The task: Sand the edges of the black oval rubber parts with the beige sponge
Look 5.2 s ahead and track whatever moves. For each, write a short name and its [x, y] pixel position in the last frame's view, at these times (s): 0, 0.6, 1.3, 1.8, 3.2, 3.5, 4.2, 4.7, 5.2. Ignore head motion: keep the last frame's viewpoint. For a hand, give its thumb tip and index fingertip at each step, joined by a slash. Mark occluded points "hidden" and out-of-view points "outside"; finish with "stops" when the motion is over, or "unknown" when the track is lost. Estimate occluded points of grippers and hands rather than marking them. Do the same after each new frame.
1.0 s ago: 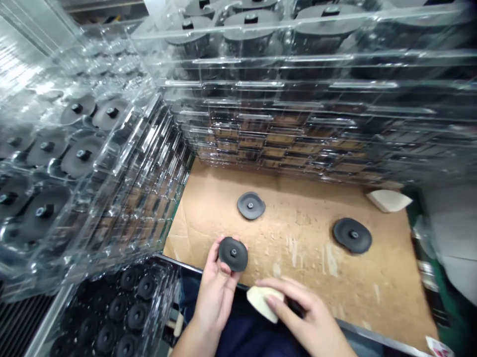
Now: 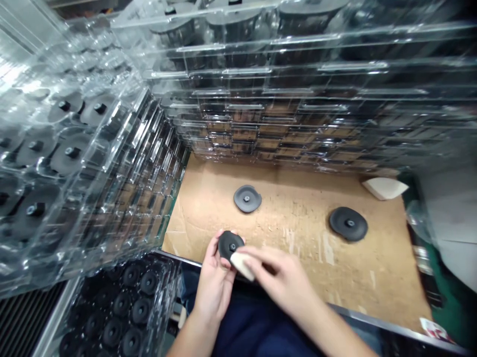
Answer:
black oval rubber part: [232, 247] [233, 249] [233, 252] [240, 252] outside outside hidden [285, 352] [296, 345]
beige wedge sponge: [242, 265] [250, 250] [270, 263] [299, 295] [316, 277] hidden [332, 308] [313, 273] outside
left hand: [229, 255]/[220, 233] [228, 256]/[220, 233] [228, 259]/[222, 233] [232, 261]/[230, 230] outside/[304, 308] unknown
right hand: [248, 256]/[237, 253] [251, 247]/[241, 244] [266, 256]/[255, 250] [309, 294]/[293, 280] [327, 282]/[304, 264] unknown

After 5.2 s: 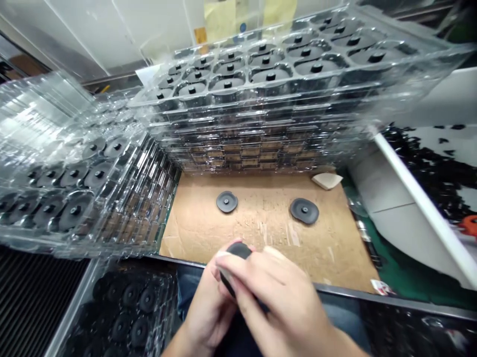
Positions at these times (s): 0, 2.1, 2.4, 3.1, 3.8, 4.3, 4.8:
black oval rubber part: [240, 270] [237, 263] [243, 267] [242, 281] [256, 286] [259, 298] [249, 279]
beige wedge sponge: [226, 272] [272, 299] [264, 288] [246, 263] [320, 256] [244, 280] [226, 293]
left hand: [232, 272]/[235, 242] [227, 288]/[227, 237] [238, 291]/[234, 240] [238, 281]/[245, 247] [250, 299]/[260, 254] [269, 286]/[275, 270] unknown
right hand: [251, 277]/[230, 266] [280, 291]/[263, 276] unknown

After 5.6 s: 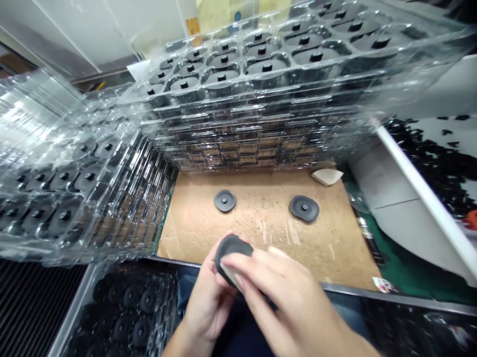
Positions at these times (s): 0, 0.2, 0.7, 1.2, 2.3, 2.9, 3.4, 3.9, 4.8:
black oval rubber part: [235, 260] [231, 270] [238, 266] [237, 256] [237, 282] [248, 293] [250, 292] [242, 280] [230, 263]
beige wedge sponge: [233, 275] [221, 249] [285, 261] [280, 265] [248, 311] [259, 254] [239, 272] [220, 298] [228, 290]
left hand: [238, 265]/[235, 236] [235, 267]/[237, 242] [243, 290]/[233, 236] [221, 261]/[229, 232] [235, 299]/[240, 249] [235, 305]/[256, 264] [243, 295]/[262, 260] [237, 283]/[257, 257] [232, 276]/[230, 238]
right hand: [246, 272]/[223, 263] [241, 261]/[222, 249] [287, 254]/[275, 246] [281, 258]/[270, 248] [261, 297]/[234, 293] [269, 249]/[256, 245] [268, 287]/[237, 292] [250, 286]/[220, 290] [238, 292]/[214, 282]

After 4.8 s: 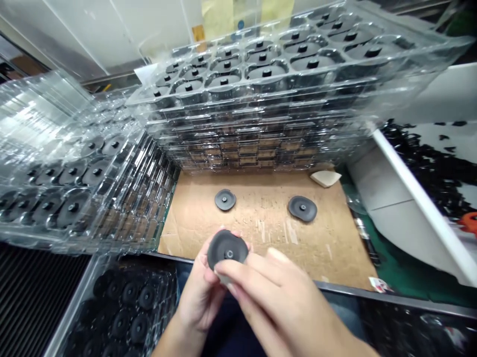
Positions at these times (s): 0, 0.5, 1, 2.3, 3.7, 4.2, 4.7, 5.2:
black oval rubber part: [228, 255] [245, 267] [255, 275] [264, 289] [228, 279] [228, 277] [240, 266] [234, 246]
beige wedge sponge: [225, 277] [252, 246] [256, 229] [242, 261] [210, 264] [252, 232] [266, 252] [276, 255]
left hand: [229, 266]/[229, 232] [229, 276]/[240, 238] [249, 284]/[260, 250] [269, 262]/[273, 246] [229, 270]/[239, 247] [218, 279]/[237, 248] [234, 274]/[239, 236] [224, 248]/[232, 229]
right hand: [234, 278]/[212, 269] [274, 269]/[249, 250] [273, 240]/[245, 239] [283, 259]/[249, 257] [236, 275]/[214, 273] [260, 244]/[243, 237] [285, 267]/[255, 249] [274, 253]/[262, 249]

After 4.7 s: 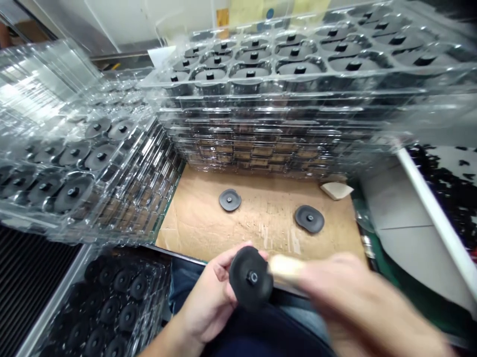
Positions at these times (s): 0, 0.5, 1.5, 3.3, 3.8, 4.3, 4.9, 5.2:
black oval rubber part: [251, 278] [244, 254] [248, 260] [255, 295] [255, 292] [246, 275] [237, 256] [235, 260]
beige wedge sponge: [286, 270] [286, 268] [263, 282] [261, 254] [264, 272] [226, 270] [252, 251] [234, 265]
left hand: [247, 289]/[250, 244] [234, 256]/[242, 235] [243, 269]/[241, 236] [251, 297]/[264, 262] [265, 292]/[269, 262] unknown
right hand: [305, 289]/[276, 267] [284, 265]/[271, 259] [275, 280]/[256, 267] [273, 251]/[261, 243] [278, 286]/[244, 284] [269, 273]/[239, 264] [268, 257]/[253, 239] [239, 270]/[219, 263]

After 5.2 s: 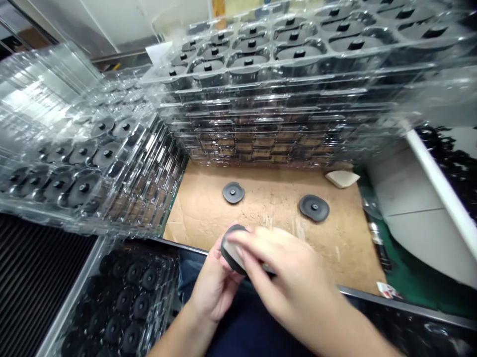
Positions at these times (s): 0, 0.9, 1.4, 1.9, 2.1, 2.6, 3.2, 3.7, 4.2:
black oval rubber part: [238, 249] [258, 277] [247, 254] [240, 254] [241, 269] [243, 265] [246, 267] stops
beige wedge sponge: [236, 252] [246, 250] [284, 236] [227, 266] [234, 249] [297, 269] [293, 251] [256, 261] [247, 254]
left hand: [237, 252]/[238, 229] [262, 274]/[269, 260] [232, 259]/[246, 231] [237, 261]/[241, 233] [239, 269]/[246, 233] [232, 275]/[244, 234] [230, 275]/[246, 238] [234, 285]/[242, 238] [237, 278]/[244, 241]
right hand: [240, 256]/[222, 250] [266, 252]/[241, 249] [278, 246]/[269, 232] [246, 271]/[220, 253] [253, 271]/[229, 250] [301, 266]/[289, 250] [296, 264]/[278, 244] [274, 263]/[245, 254] [270, 261]/[245, 253]

